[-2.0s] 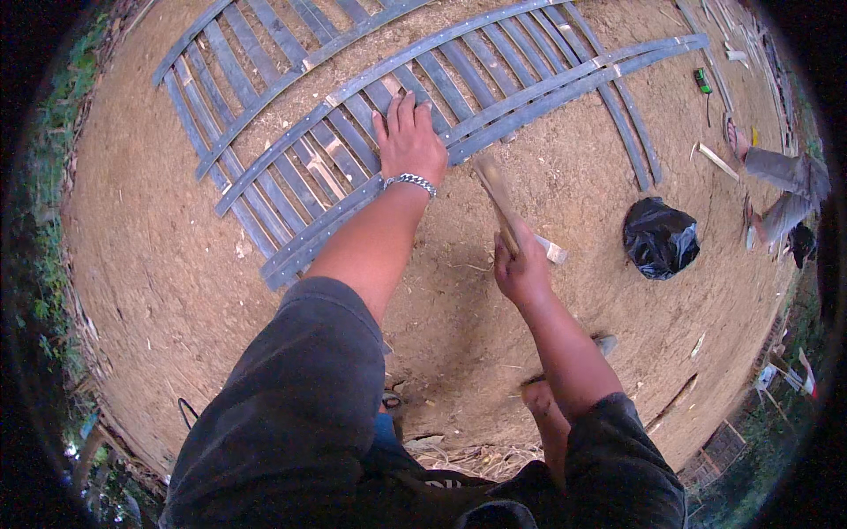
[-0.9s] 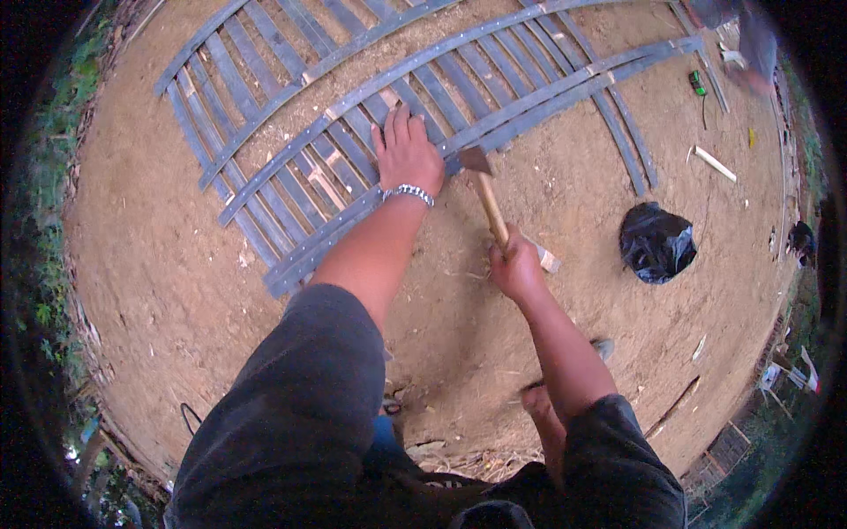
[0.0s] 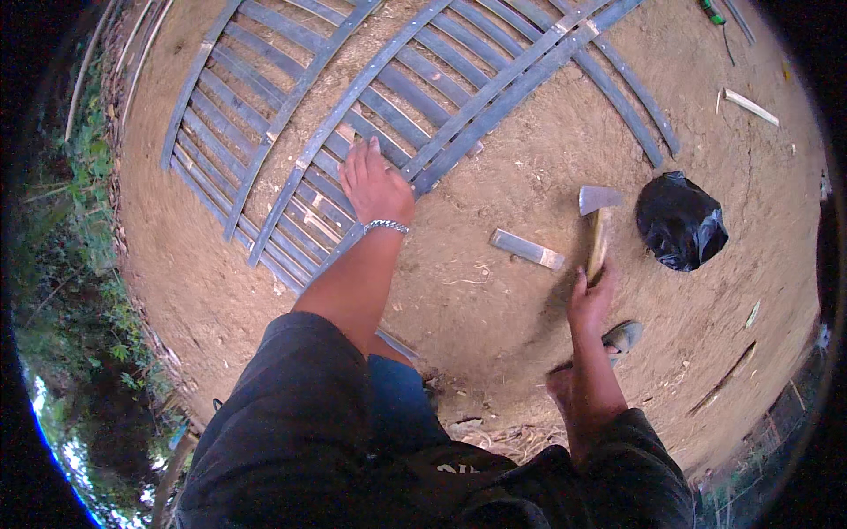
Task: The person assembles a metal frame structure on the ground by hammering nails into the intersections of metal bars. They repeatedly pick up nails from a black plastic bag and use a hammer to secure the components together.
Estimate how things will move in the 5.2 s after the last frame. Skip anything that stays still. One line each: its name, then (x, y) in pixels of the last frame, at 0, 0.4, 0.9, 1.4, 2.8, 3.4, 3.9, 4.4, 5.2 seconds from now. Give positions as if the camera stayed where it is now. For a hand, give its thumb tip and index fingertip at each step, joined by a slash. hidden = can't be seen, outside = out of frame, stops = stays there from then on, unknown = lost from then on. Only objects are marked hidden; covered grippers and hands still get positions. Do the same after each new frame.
wooden-handled hatchet hammer: (600, 230) (482, 227) (494, 205) (459, 195) (573, 204) (580, 213) stops
left hand: (389, 171)/(373, 138) (387, 181)/(373, 145) (391, 176)/(368, 142) (396, 175)/(369, 139) (386, 159)/(362, 139) (382, 156)/(347, 136) (388, 161)/(365, 141) (455, 218)/(454, 197) (473, 262)/(474, 253)
right hand: (581, 270)/(601, 257) (501, 266)/(505, 236) (501, 251)/(491, 212) (494, 232)/(493, 201) (578, 262)/(595, 234) (680, 221)/(683, 215) (684, 226)/(690, 221) (639, 225)/(641, 216) (488, 274)/(501, 247)

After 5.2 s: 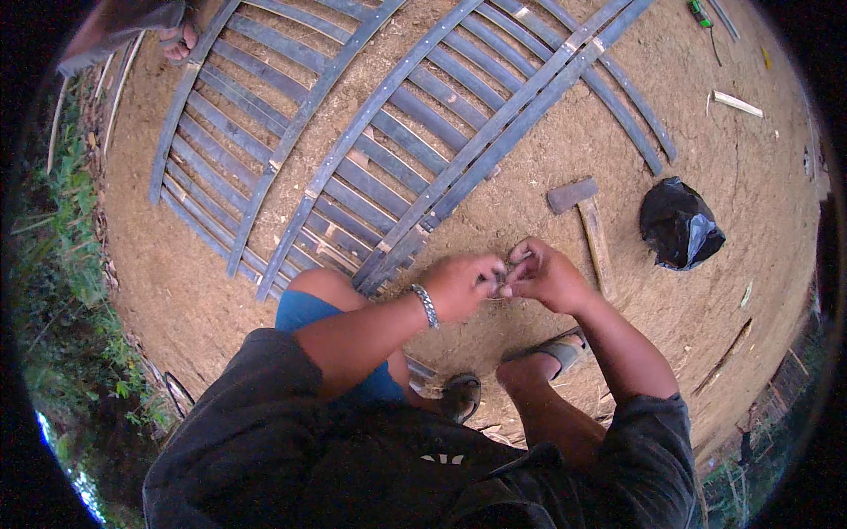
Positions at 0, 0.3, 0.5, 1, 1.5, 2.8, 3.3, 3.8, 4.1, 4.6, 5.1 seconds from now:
wooden-handled hatchet hammer: (589, 225) (589, 225) (589, 225) (589, 225) (593, 226) (500, 214) (523, 208) (522, 229) (510, 209) (570, 217) (513, 209)
small metal nail: (507, 271) (444, 186) (445, 180) (449, 178) (450, 177) (451, 174) (452, 178) hidden hidden hidden hidden
left hand: (493, 281)/(492, 271) (447, 191)/(442, 190) (446, 180)/(441, 178) (451, 180)/(447, 179) (447, 180)/(443, 179) (447, 183)/(445, 178) (446, 182)/(441, 174) (442, 96)/(420, 58) (448, 100)/(433, 63) (445, 101)/(435, 64) (467, 116)/(439, 64)
right hand: (509, 290)/(518, 264) (537, 253)/(548, 231) (533, 256)/(543, 240) (530, 257)/(541, 240) (599, 283)/(614, 254) (528, 266)/(526, 228) (536, 260)/(539, 226) (538, 281)/(542, 250) (531, 266)/(532, 233) (536, 262)/(537, 228) (530, 262)/(533, 237)

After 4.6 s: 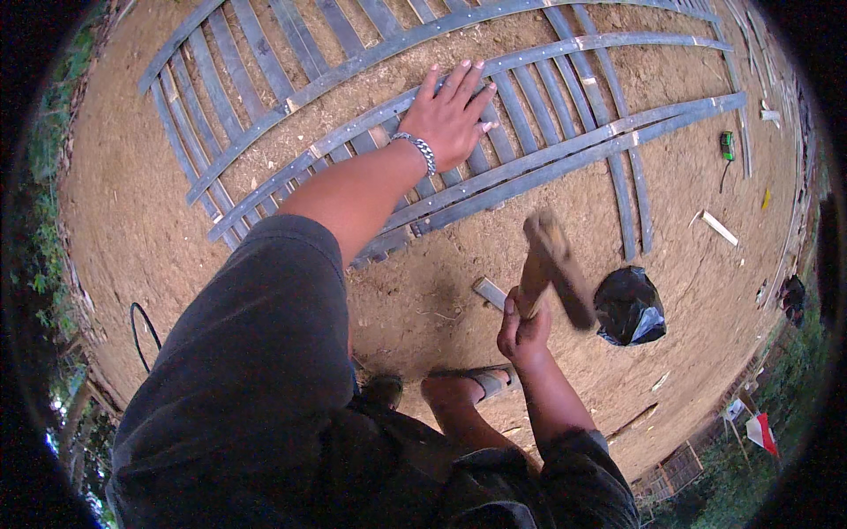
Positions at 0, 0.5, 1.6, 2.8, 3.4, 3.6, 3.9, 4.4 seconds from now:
wooden-handled hatchet hammer: (547, 270) (495, 242) (490, 266) (466, 262) (466, 252) (449, 275) (437, 269) (422, 276)
left hand: (483, 122)/(491, 84) (496, 144)/(495, 87) unknown
right hand: (501, 298)/(514, 268) (493, 295)/(503, 273) (474, 307)/(491, 277) (471, 317)/(484, 279) (483, 311)/(487, 274) (486, 306)/(489, 270) (482, 308)/(481, 272) (481, 305)/(476, 276)

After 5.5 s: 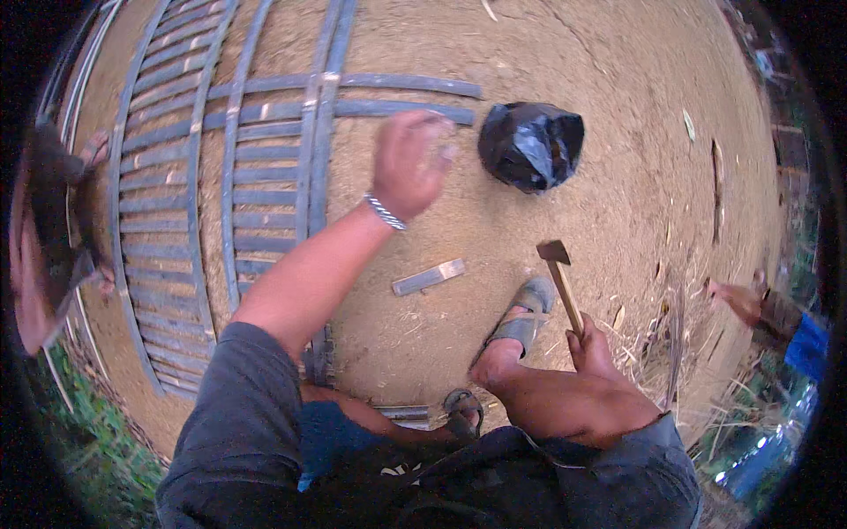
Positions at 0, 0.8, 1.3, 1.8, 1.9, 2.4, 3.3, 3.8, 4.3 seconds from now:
wooden-handled hatchet hammer: (561, 283) (579, 282) (546, 259) (425, 240) (427, 237) (429, 260) (379, 266) (388, 268) (411, 242)
small metal nail: hidden hidden (391, 299) (340, 300) (334, 288) (325, 269) (324, 264) (329, 263) hidden
left hand: (452, 150)/(452, 126) (518, 145)/(516, 143) (400, 301)/(395, 298) (343, 302)/(341, 299) (337, 292)/(335, 288) (327, 273)/(321, 271) (327, 273)/(321, 270) (329, 273)/(323, 270) (307, 275)/(295, 269)
right hand: (569, 333)/(574, 316) (575, 337)/(577, 322) (561, 311)/(559, 292) (467, 297)/(463, 271) (465, 296)/(463, 270) (465, 314)/(459, 288) (427, 290)/(411, 267) (429, 292)/(407, 268) (446, 281)/(434, 254)

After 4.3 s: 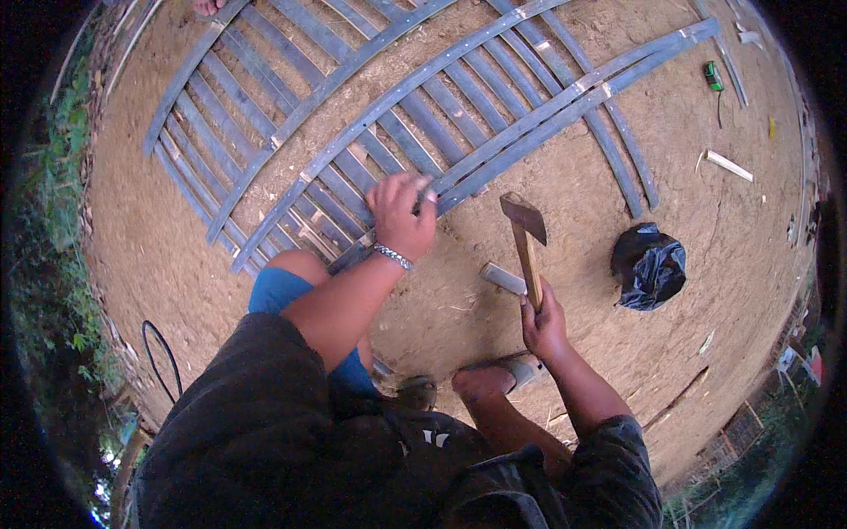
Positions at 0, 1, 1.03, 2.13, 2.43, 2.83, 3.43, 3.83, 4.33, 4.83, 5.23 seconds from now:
wooden-handled hatchet hammer: (525, 249) (495, 229) (500, 232) (530, 231) (507, 227) (515, 207) (629, 297) (606, 299) (566, 262) (554, 268) (547, 274)
left hand: (430, 192)/(425, 177) (420, 164)/(405, 138) (420, 164)/(405, 138) (417, 164)/(402, 137) (418, 162)/(404, 136) (416, 160)/(401, 134) (415, 152)/(394, 130) (410, 147)/(386, 127) (477, 254)/(453, 232) (487, 286)/(493, 268) (612, 291)/(621, 285)
right hand: (522, 300)/(533, 273) (518, 277)/(520, 246) (518, 276)/(521, 246) (530, 268)/(525, 244) (523, 265)/(524, 242) (528, 261)/(531, 234) (633, 351)/(644, 325) (623, 346)/(631, 320) (605, 297)/(606, 273) (583, 306)/(584, 285) (562, 310)/(560, 293)

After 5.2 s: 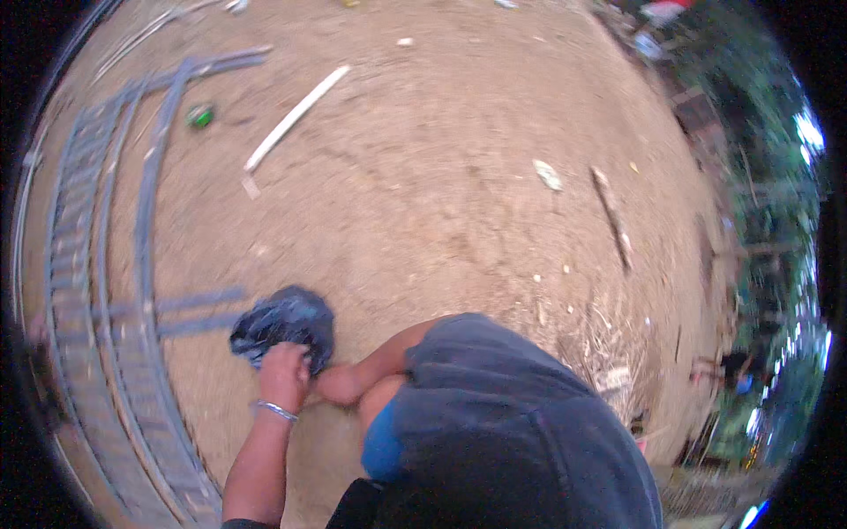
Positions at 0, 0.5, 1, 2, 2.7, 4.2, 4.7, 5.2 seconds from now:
wooden-handled hatchet hammer: (285, 402) (297, 402) (306, 389) (275, 422) (255, 412) stops
small metal nail: hidden hidden (262, 403) (194, 457) (178, 449) (150, 427) (158, 422) (164, 420)
left hand: (308, 366)/(306, 354) (272, 354)/(269, 347) (262, 401)/(264, 399) (197, 458)/(195, 459) (179, 448)/(175, 450) (152, 426)/(150, 429) (161, 424)/(158, 425) (165, 421)/(164, 423)
right hand: (335, 396)/(322, 387) (336, 391)/(326, 387) (360, 377)/(336, 361) (299, 400)/(273, 380) (194, 420)/(186, 410) (241, 435)/(230, 424) (220, 439)/(215, 428) (246, 424)/(241, 413)

